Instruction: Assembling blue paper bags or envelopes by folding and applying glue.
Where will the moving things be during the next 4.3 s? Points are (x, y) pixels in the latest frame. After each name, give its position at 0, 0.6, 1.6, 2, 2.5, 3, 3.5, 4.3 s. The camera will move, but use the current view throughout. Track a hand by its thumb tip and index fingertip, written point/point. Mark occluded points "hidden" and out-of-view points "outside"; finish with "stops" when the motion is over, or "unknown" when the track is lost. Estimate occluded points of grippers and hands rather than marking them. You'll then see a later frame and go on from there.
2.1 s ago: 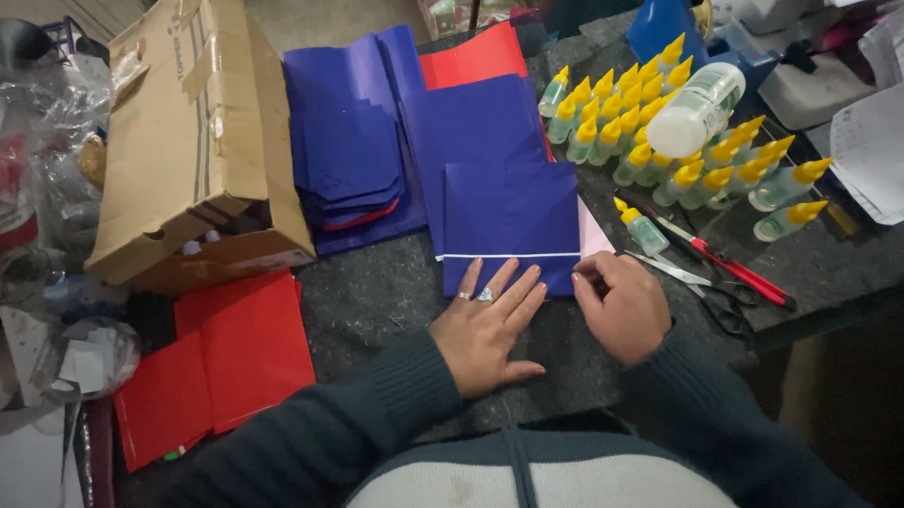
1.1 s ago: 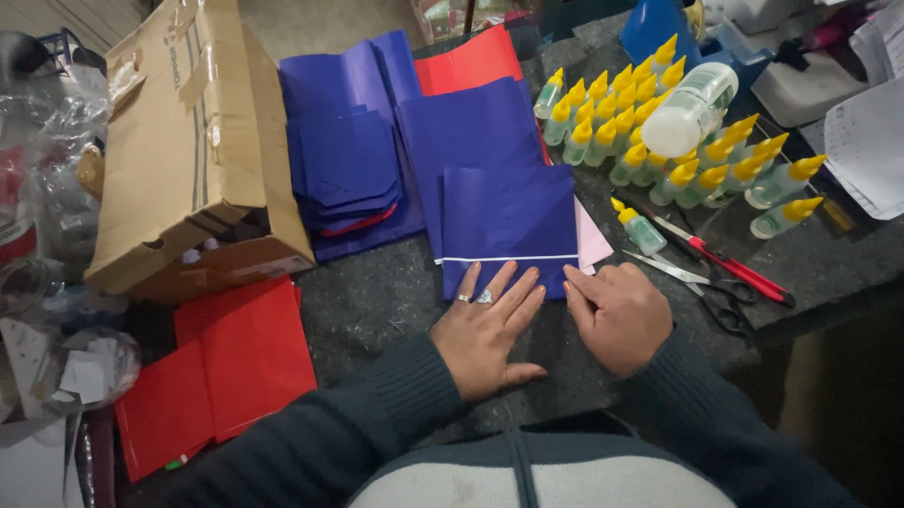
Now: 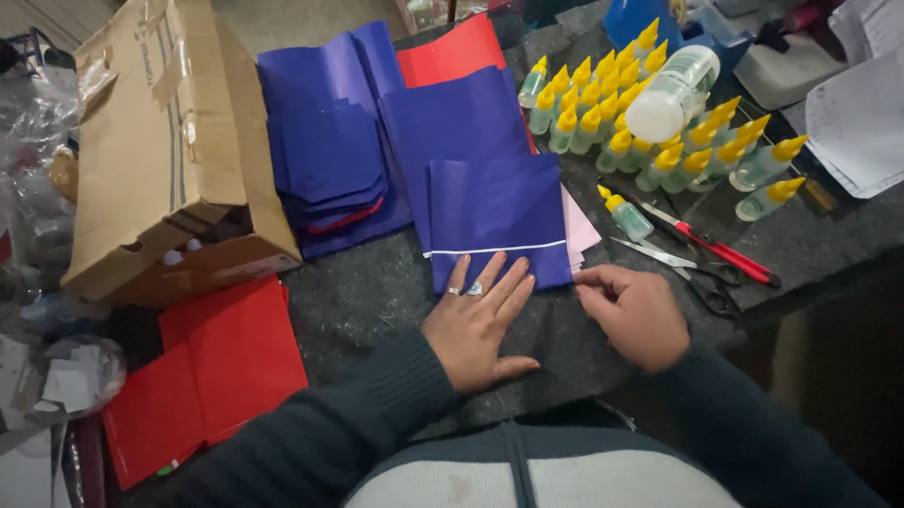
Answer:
blue paper bag with white lining: (499, 223) (498, 223) (502, 227) (502, 230) (501, 226) (507, 228) (498, 235) (489, 247)
left hand: (534, 367)/(526, 276) (533, 368)/(526, 276) (513, 380)/(491, 278) (443, 305)/(432, 286) (451, 289)/(434, 288) (445, 289)/(430, 285) (445, 308)/(434, 306) (503, 317)/(499, 288)
right hand: (581, 291)/(576, 280) (564, 280)/(571, 293) (518, 360)/(552, 270) (516, 358)/(552, 272) (519, 354)/(553, 268) (532, 340)/(594, 254) (581, 288)/(580, 256) (569, 295)/(569, 272)

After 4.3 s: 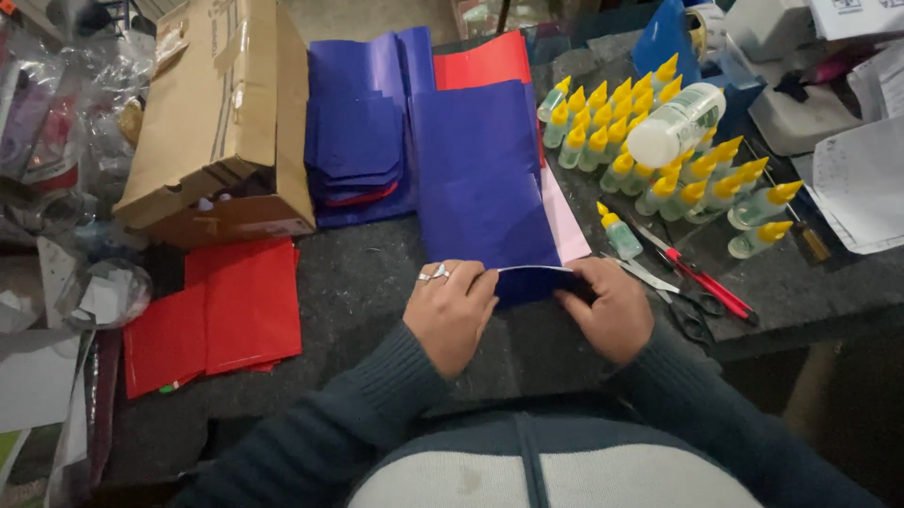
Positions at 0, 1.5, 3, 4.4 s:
right hand: (561, 295)/(564, 273) (552, 306)/(560, 255) (556, 307)/(547, 289) (551, 321)/(550, 303)

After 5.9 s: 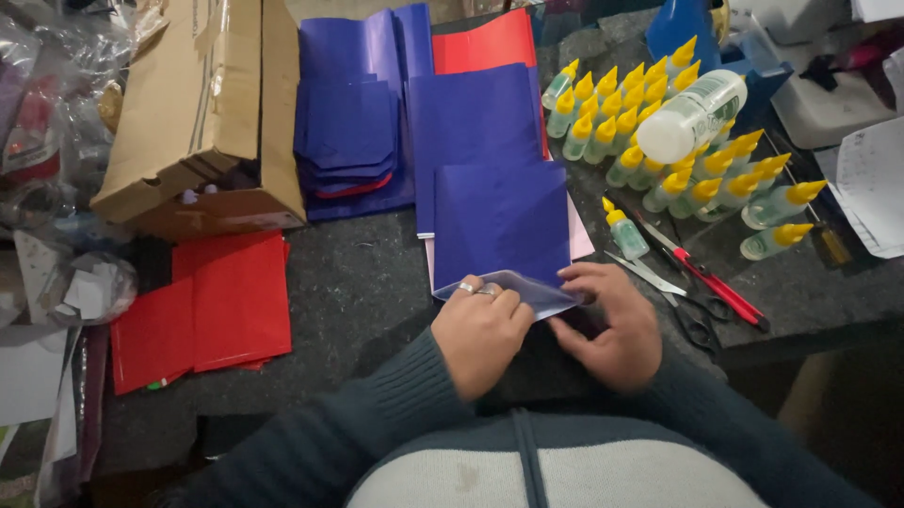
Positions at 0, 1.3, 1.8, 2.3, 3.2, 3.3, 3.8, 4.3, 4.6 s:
left hand: (520, 336)/(514, 323) (516, 334)/(550, 307) (521, 358)/(538, 326) (521, 366)/(525, 315) (531, 375)/(515, 339) (531, 375)/(518, 340) (530, 370)/(512, 326) (529, 366)/(534, 339) (531, 365)/(517, 342)
right hand: (555, 323)/(568, 287) (600, 327)/(581, 303) (594, 331)/(574, 302) (591, 333)/(568, 304) (587, 331)/(570, 300) (589, 333)/(568, 300) (592, 335)/(558, 298) (584, 339)/(571, 311) (583, 341)/(567, 311)

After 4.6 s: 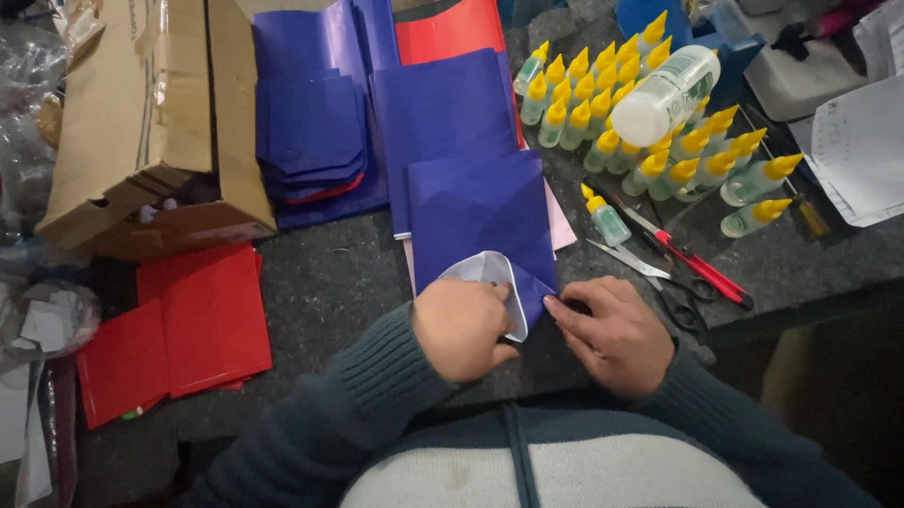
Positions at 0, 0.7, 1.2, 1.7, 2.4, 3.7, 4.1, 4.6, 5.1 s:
left hand: (511, 360)/(496, 337) (523, 340)/(507, 334) (521, 333)/(512, 334) (503, 351)/(486, 336) (488, 316)/(492, 301) (491, 319)/(480, 316) (507, 351)/(484, 335) (483, 347)/(482, 341) (473, 341)/(455, 315)
right hand: (563, 332)/(545, 303) (571, 322)/(560, 293) (576, 323)/(561, 294) (570, 331)/(537, 299) (567, 333)/(534, 296) (555, 336)/(526, 296) (558, 329)/(533, 294) (528, 294)/(495, 286) (499, 287)/(495, 280)

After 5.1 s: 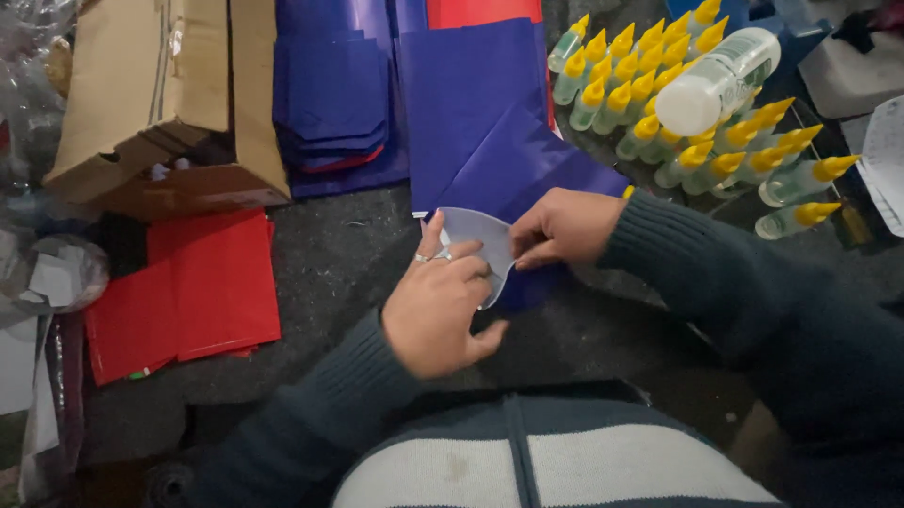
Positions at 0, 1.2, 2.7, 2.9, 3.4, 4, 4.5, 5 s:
left hand: (497, 324)/(480, 297) (503, 310)/(497, 260) (492, 333)/(504, 296) (491, 335)/(503, 297) (495, 334)/(505, 296) (498, 335)/(509, 295) (501, 331)/(509, 296) (489, 314)/(499, 270)
right hand: (523, 269)/(519, 262) (513, 264)/(514, 267) (516, 267)/(517, 270) (515, 269)/(515, 270) (511, 269)/(515, 268) (514, 277)/(530, 229) (521, 226)/(559, 223) (557, 330)/(519, 300)

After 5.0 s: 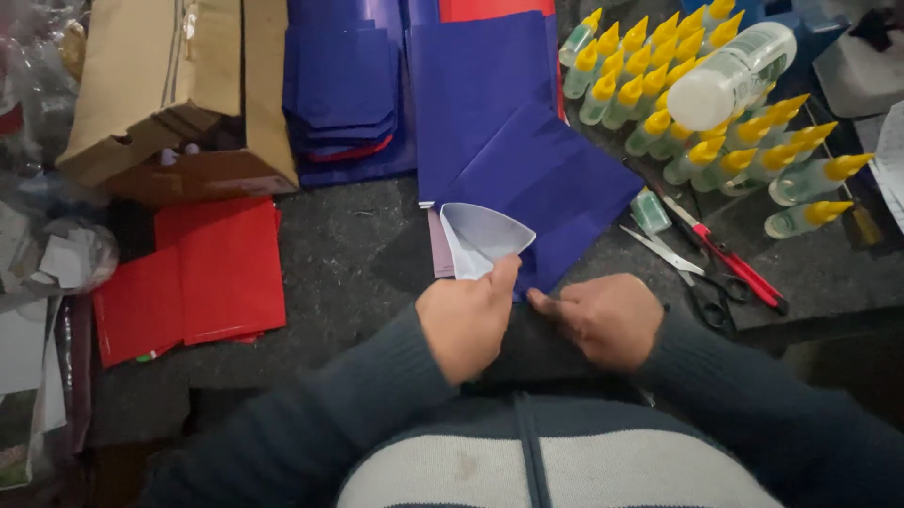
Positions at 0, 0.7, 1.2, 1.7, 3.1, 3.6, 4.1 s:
left hand: (497, 308)/(507, 264) (528, 302)/(514, 253) (501, 334)/(504, 307) (427, 245)/(438, 232) (453, 218)/(439, 224) (457, 206)/(453, 205) (421, 209)/(444, 190)
right hand: (564, 327)/(526, 296) (544, 314)/(504, 310) (566, 319)/(539, 299) (497, 264)/(478, 247) (481, 243)/(472, 225) (474, 246)/(479, 238) (486, 248)/(478, 232)

